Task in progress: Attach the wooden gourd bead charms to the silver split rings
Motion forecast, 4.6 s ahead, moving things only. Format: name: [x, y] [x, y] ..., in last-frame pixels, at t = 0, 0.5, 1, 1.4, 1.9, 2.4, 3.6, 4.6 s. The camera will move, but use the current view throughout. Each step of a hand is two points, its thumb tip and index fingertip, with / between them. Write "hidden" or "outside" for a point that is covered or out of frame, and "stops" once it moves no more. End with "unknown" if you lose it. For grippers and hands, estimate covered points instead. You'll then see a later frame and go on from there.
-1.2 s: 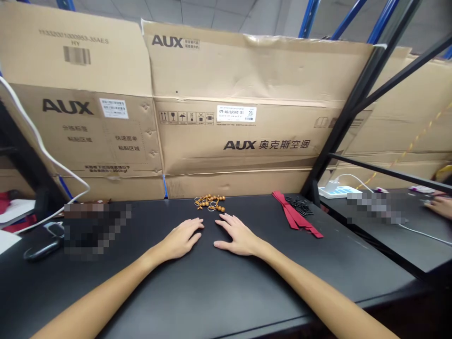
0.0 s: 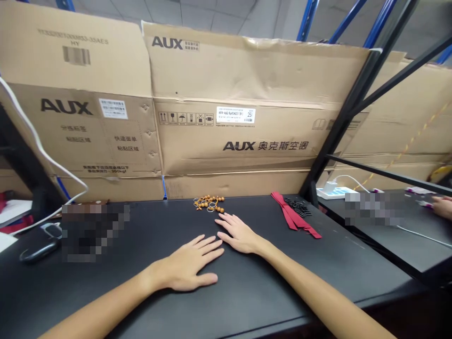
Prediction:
wooden gourd bead charm: [220, 210] [219, 210] [215, 211] [212, 212] [208, 211] [208, 225] [208, 234] [208, 235]
silver split ring: [210, 209] [210, 209] [211, 208] [210, 212] [208, 217] [206, 223] [203, 233] [202, 232]
left hand: [215, 280]/[226, 250] [202, 242]/[207, 227] [203, 242]/[207, 228] [204, 241]/[208, 228] [204, 241]/[206, 227] [203, 240]/[206, 229] [201, 235]/[202, 238] [200, 237]/[203, 238]
right hand: [219, 234]/[215, 221] [221, 227]/[219, 214] [220, 227]/[220, 220] [216, 230]/[211, 214] [210, 225]/[206, 211] [216, 235]/[210, 237] [212, 236]/[212, 237] [211, 238]/[210, 238]

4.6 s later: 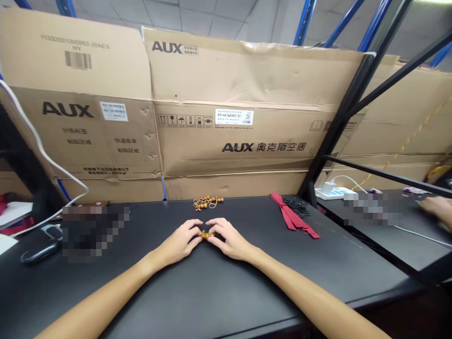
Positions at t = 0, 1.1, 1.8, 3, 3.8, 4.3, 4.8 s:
wooden gourd bead charm: [207, 234] [214, 226] [224, 214] stops
wooden gourd bead charm: [218, 200] [218, 200] [217, 201] [205, 227] [206, 238] stops
silver split ring: [202, 233] [198, 232] [193, 226] hidden hidden hidden hidden
silver split ring: [212, 205] [212, 205] hidden [204, 240] stops
left hand: [200, 238]/[202, 239] [199, 235]/[198, 241] [194, 229]/[194, 227] [204, 243]/[206, 241] [202, 241]/[203, 243] [201, 239]/[202, 244] [203, 244]/[201, 245]
right hand: [210, 239]/[210, 238] [218, 227]/[219, 226] [209, 219]/[212, 205] [209, 237]/[207, 234] [209, 237]/[208, 240] [212, 232]/[212, 235] [211, 235]/[211, 238]

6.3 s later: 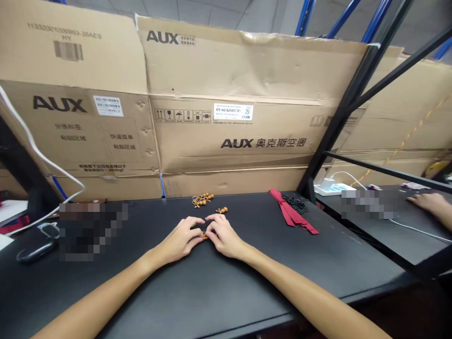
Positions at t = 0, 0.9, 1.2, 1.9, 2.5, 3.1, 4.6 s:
wooden gourd bead charm: [206, 236] [216, 224] [219, 219] hidden hidden [235, 212] [235, 212]
wooden gourd bead charm: [201, 202] [201, 202] [201, 202] [201, 202] [209, 207] [214, 229] [210, 228]
silver split ring: [202, 235] [198, 228] [196, 225] hidden hidden [186, 217] [186, 217]
left hand: [201, 236]/[203, 240] [197, 231]/[199, 231] [196, 229]/[196, 227] [195, 228]/[195, 217] [211, 218]/[213, 210] [205, 235]/[210, 229] [209, 235]/[207, 241]
right hand: [208, 233]/[207, 236] [222, 222]/[217, 221] [219, 221]/[219, 221] [212, 227]/[208, 218] [217, 221]/[216, 210] [213, 231]/[213, 232] [212, 227]/[211, 228]

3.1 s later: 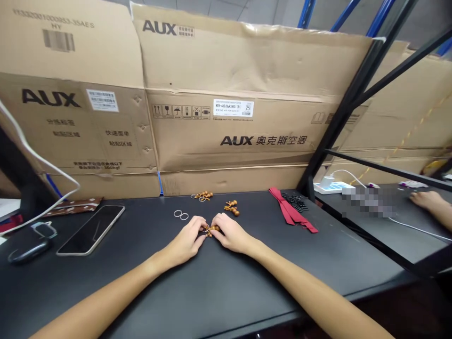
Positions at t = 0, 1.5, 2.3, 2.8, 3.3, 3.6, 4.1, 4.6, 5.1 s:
wooden gourd bead charm: [213, 229] [209, 228] [210, 228] [208, 228] [209, 228] [219, 218] [221, 216] [222, 211] [222, 212]
wooden gourd bead charm: [208, 195] [208, 195] [208, 195] [208, 195] [208, 195] [208, 195] [208, 195] [207, 194] [215, 231]
wooden gourd bead charm: [201, 195] [201, 195] [201, 195] [201, 195] [201, 195] [201, 195] [201, 195] [201, 195] [197, 225]
silver split ring: [206, 231] [204, 229] [204, 229] [203, 228] [203, 230] [199, 225] [192, 219] stops
silver split ring: [202, 200] [202, 200] [202, 200] [202, 200] [202, 200] [202, 200] [202, 200] [201, 200] [214, 241]
left hand: [204, 235]/[209, 228] [207, 234]/[206, 240] [208, 233]/[206, 240] [207, 234]/[206, 240] [206, 233]/[206, 239] [207, 234]/[205, 241] [194, 222]/[192, 220] [208, 207]/[205, 200] [212, 262]/[217, 242]
right hand: [212, 230]/[212, 231] [211, 226]/[210, 228] [209, 231]/[208, 232] [213, 224]/[211, 225] [212, 226]/[209, 226] [219, 216]/[219, 217] [225, 215]/[221, 211] [222, 215]/[218, 214] [220, 229]/[207, 226]

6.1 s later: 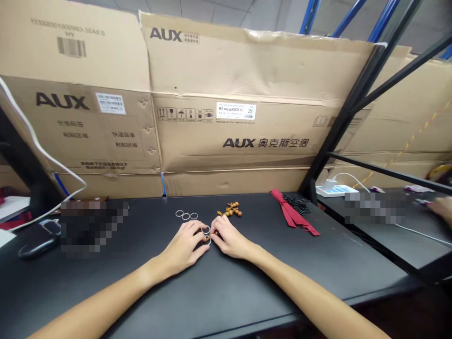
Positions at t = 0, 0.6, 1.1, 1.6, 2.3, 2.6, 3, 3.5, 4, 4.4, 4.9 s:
wooden gourd bead charm: [207, 237] [207, 239] [213, 235] [211, 235] [211, 234] [209, 234] [207, 236] [208, 237] [211, 222] [210, 216] [209, 217]
silver split ring: [207, 241] [205, 232] [205, 232] [205, 231] [205, 233] [205, 234] [204, 234] [204, 235] [203, 241] [200, 243] [200, 243]
left hand: [207, 245]/[207, 244] [207, 245]/[204, 246] [205, 239]/[206, 242] [204, 237]/[203, 243] [204, 240]/[202, 244] [203, 239]/[203, 244] [201, 238]/[201, 243] [202, 238]/[202, 243] [205, 243]/[203, 246] [199, 232]/[200, 233] [197, 231]/[201, 230]
right hand: [213, 234]/[213, 237] [210, 230]/[211, 236] [212, 237]/[210, 237] [211, 236]/[210, 237] [211, 235]/[211, 235] [210, 235]/[210, 235] [209, 238]/[208, 239] [208, 239]/[207, 239] [214, 222]/[213, 221] [215, 224]/[209, 222] [210, 236]/[211, 235]

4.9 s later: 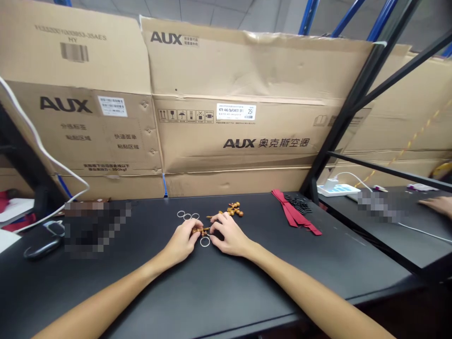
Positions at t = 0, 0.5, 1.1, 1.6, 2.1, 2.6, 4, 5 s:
left hand: [199, 231]/[203, 230] [200, 227]/[202, 226] [201, 233]/[201, 238] stops

